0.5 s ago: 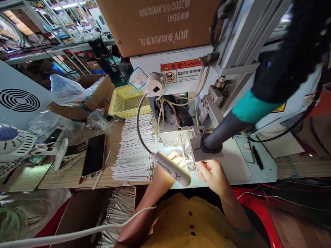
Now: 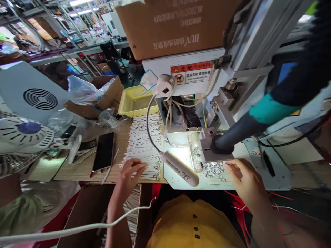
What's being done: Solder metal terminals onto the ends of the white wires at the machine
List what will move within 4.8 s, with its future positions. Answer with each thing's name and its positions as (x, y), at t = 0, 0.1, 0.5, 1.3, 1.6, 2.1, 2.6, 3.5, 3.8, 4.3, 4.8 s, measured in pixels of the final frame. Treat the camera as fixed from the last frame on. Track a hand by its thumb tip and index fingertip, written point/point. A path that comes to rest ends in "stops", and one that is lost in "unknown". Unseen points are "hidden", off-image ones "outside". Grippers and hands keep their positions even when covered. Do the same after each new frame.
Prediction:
white wire: hidden hidden hidden (147, 147) (160, 152) (185, 162) (185, 162) (147, 157) (142, 166) hidden hidden
white wire: hidden hidden hidden hidden hidden hidden hidden hidden hidden (146, 150) (185, 162)
small metal terminal: hidden hidden (223, 168) (222, 170) (205, 168) (200, 165) hidden hidden hidden hidden hidden
small metal terminal: hidden hidden hidden hidden hidden hidden hidden hidden hidden (230, 169) (200, 164)
left hand: (143, 167)/(147, 165) (145, 167)/(148, 165) (156, 149)/(158, 149) (154, 146)/(157, 147) (176, 163)/(184, 165) (191, 160)/(196, 168) (194, 159)/(199, 166) (149, 160)/(154, 156) (147, 165)/(150, 162) (147, 149)/(150, 150) (187, 163)/(194, 169)
right hand: (229, 165)/(229, 165) (224, 165)/(225, 165) (227, 170)/(229, 167) (226, 168)/(224, 165) (208, 166)/(205, 172) (200, 161)/(205, 169) (200, 162)/(207, 169) (217, 178)/(215, 182) (224, 165)/(225, 165) (233, 168)/(232, 166) (202, 160)/(205, 170)

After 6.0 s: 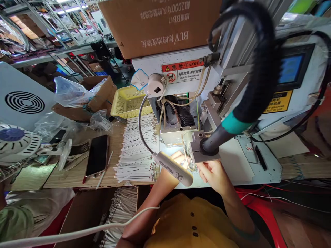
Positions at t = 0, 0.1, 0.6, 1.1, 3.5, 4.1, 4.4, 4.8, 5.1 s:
white wire: (181, 161) (181, 161) (136, 163) hidden hidden hidden hidden hidden hidden
small metal terminal: hidden hidden hidden (216, 161) (230, 146) (227, 152) (223, 155) (226, 156) (198, 163)
left hand: (188, 161)/(192, 168) (187, 162)/(192, 168) (137, 166)/(141, 162) (145, 153)/(148, 153) unknown
right hand: (195, 161)/(201, 168) (196, 160)/(200, 169) (226, 161)/(225, 161) (218, 162)/(219, 161) (235, 150)/(228, 146) (229, 155)/(224, 154) (226, 161)/(225, 157) (230, 160)/(228, 159) (201, 163)/(202, 170)

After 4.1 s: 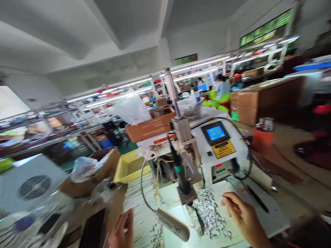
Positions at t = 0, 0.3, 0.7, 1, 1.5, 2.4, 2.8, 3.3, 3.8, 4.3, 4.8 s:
white wire: hidden hidden hidden (184, 225) (185, 224) (184, 224) (184, 225) (184, 223) (183, 222) (161, 237) outside
small metal terminal: (222, 198) (221, 202) (223, 203) (199, 218) (198, 222) (198, 223) (198, 224) (199, 224) hidden hidden hidden
left hand: (133, 215)/(134, 213) (131, 213)/(134, 212) (167, 231)/(174, 237) (185, 224)/(194, 232) (188, 224)/(194, 233) (186, 221)/(188, 239) (187, 222)/(194, 235) (191, 218)/(198, 226) (191, 216)/(199, 225) (177, 234)/(185, 238) outside/(145, 244)
right hand: (224, 200)/(222, 201) (225, 209)/(225, 205) (226, 207)/(226, 207) (200, 216)/(206, 228) (196, 215)/(207, 227) (196, 215)/(206, 226) (197, 217)/(208, 230) (197, 218)/(209, 227) (196, 218)/(208, 229) (204, 227)/(207, 236) (224, 223)/(228, 221)

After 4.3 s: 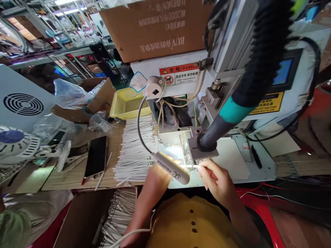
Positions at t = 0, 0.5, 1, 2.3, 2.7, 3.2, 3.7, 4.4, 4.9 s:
white wire: (156, 166) (136, 169) hidden hidden hidden hidden hidden hidden hidden
white wire: hidden hidden (141, 152) (178, 161) (179, 162) (179, 163) (179, 162) hidden hidden
small metal terminal: hidden hidden (216, 178) (193, 163) (193, 164) (193, 164) (193, 164) hidden hidden
small metal terminal: hidden hidden hidden hidden hidden hidden hidden (216, 170) (209, 163)
left hand: (171, 168)/(177, 171) (138, 168)/(141, 166) (143, 151)/(147, 151) (179, 160)/(186, 164) (187, 163)/(188, 161) (184, 164)/(181, 168) (181, 163)/(188, 167) (144, 157)/(147, 156) (138, 148)/(143, 146)
right hand: (200, 171)/(199, 175) (218, 169)/(220, 167) (216, 174)/(217, 175) (196, 160)/(198, 169) (194, 160)/(199, 168) (193, 161)/(200, 166) (195, 161)/(198, 170) (218, 172)/(221, 168) (216, 167)/(211, 163)

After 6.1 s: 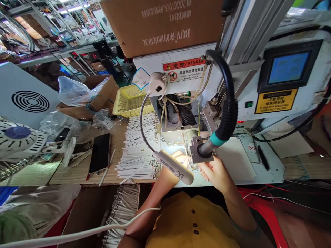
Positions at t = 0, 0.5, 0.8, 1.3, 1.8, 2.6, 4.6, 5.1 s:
white wire: (182, 160) (177, 158) (142, 161) hidden hidden hidden hidden hidden
white wire: hidden hidden hidden hidden (145, 147) (181, 161) hidden hidden
white wire: hidden hidden hidden hidden hidden hidden (146, 146) (181, 161)
small metal terminal: hidden hidden hidden (219, 165) (215, 166) (195, 162) hidden hidden
left hand: (188, 158)/(188, 171) (175, 163)/(184, 163) (145, 164)/(147, 159) (151, 148)/(155, 147) (152, 147)/(154, 149) (187, 161)/(190, 167) (151, 146)/(153, 147) (184, 161)/(193, 168)
right hand: (196, 159)/(203, 167) (199, 168)/(198, 174) (226, 169)/(226, 167) (224, 165)/(226, 163) (219, 168)/(219, 165) (196, 158)/(201, 167) unknown

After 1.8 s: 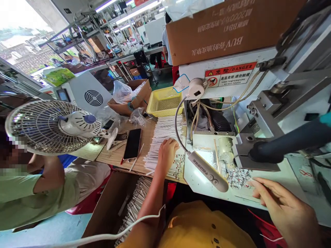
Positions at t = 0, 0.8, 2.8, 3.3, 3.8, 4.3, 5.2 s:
white wire: (172, 145) (208, 166) hidden hidden hidden hidden hidden
white wire: hidden hidden (173, 145) (209, 166) (209, 167) (210, 167) (167, 155)
small metal terminal: (250, 181) (225, 171) hidden hidden hidden hidden hidden
left hand: (178, 147)/(179, 149) (214, 168)/(218, 175) (177, 145)/(179, 147) (212, 167)/(222, 177) (214, 165)/(219, 175) (215, 165)/(224, 175) (171, 155)/(174, 153)
right hand: (256, 185)/(255, 182) (227, 166)/(232, 178) unknown

